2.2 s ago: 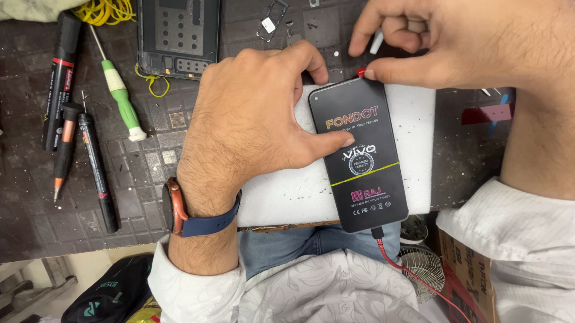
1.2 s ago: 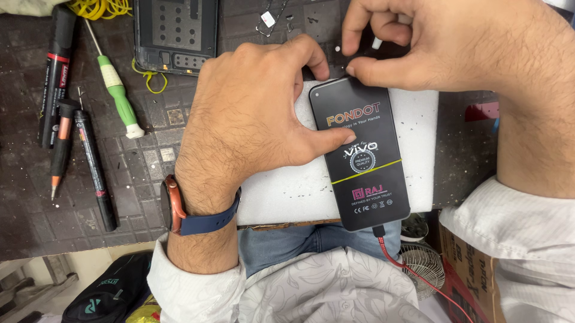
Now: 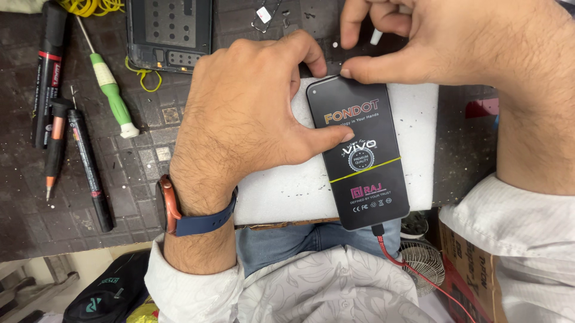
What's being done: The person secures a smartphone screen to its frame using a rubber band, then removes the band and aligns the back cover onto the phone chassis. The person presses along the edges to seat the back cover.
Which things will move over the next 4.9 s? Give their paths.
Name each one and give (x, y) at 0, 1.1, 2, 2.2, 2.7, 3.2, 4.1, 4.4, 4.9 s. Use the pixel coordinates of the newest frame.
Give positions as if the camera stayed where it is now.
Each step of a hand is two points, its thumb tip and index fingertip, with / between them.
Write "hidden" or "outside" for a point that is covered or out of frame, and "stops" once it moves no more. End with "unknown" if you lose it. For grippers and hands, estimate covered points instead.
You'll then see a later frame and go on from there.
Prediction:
right hand: (356, 71)/(361, 35) (371, 50)/(367, 45) (381, 49)/(370, 54) stops

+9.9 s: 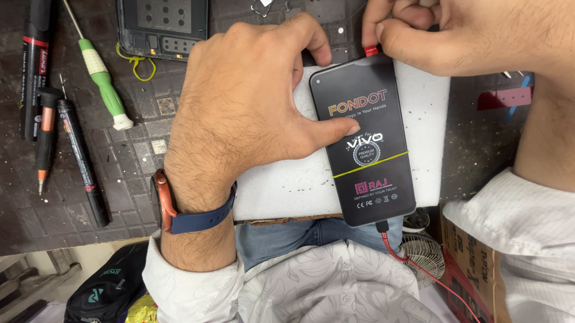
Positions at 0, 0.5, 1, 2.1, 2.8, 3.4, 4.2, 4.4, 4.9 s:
left hand: (346, 127)/(317, 61) (346, 127)/(316, 62) (347, 128)/(316, 63) (362, 105)/(346, 75) (349, 106)/(356, 63) (340, 103)/(358, 58) (342, 103)/(355, 71) (339, 102)/(357, 65) (348, 103)/(358, 64)

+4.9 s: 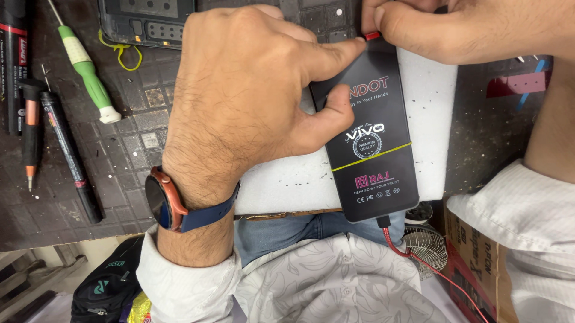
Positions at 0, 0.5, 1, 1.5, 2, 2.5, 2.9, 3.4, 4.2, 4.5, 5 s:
left hand: (345, 93)/(356, 50) (342, 94)/(358, 46) (339, 99)/(357, 47) (326, 91)/(342, 44) (327, 89)/(333, 52) (326, 85)/(338, 43) (332, 88)/(337, 47) (332, 88)/(337, 49) (335, 89)/(337, 48) (347, 97)/(349, 42) (356, 98)/(335, 54)
right hand: (386, 15)/(373, 29) (389, 16)/(374, 27) (376, 22)/(374, 24) (377, 27)/(371, 24) (362, 50)/(368, 33) (366, 35)/(368, 29) (364, 49)/(367, 33) (364, 46)/(365, 35) (376, 28)/(370, 29) (381, 30)/(372, 36) (381, 35)/(379, 37)

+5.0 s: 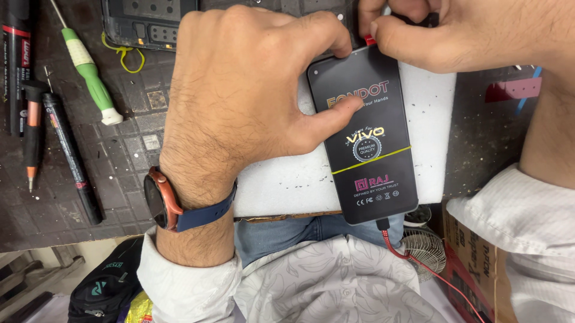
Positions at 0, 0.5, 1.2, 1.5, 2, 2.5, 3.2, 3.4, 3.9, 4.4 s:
left hand: (355, 99)/(335, 54) (355, 101)/(335, 54) (358, 105)/(350, 56) (360, 114)/(358, 50) (353, 116)/(356, 53) (353, 115)/(353, 57) (351, 115)/(353, 55) (353, 124)/(353, 55) (350, 123)/(340, 70) (350, 121)/(342, 67)
right hand: (381, 35)/(378, 38) (377, 59)/(374, 40) (377, 53)/(375, 35) (377, 49)/(373, 35) (383, 50)/(373, 33) unknown

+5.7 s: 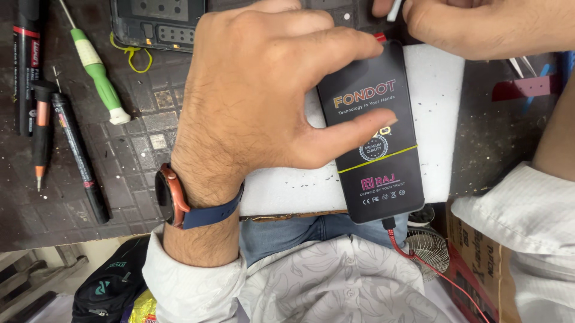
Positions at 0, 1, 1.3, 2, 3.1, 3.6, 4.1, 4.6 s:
left hand: (375, 118)/(362, 57) (379, 121)/(357, 80) (378, 122)/(355, 83) (369, 115)/(356, 76) (371, 107)/(359, 66) (371, 104)/(360, 66) (362, 102)/(359, 65) (365, 100)/(356, 69)

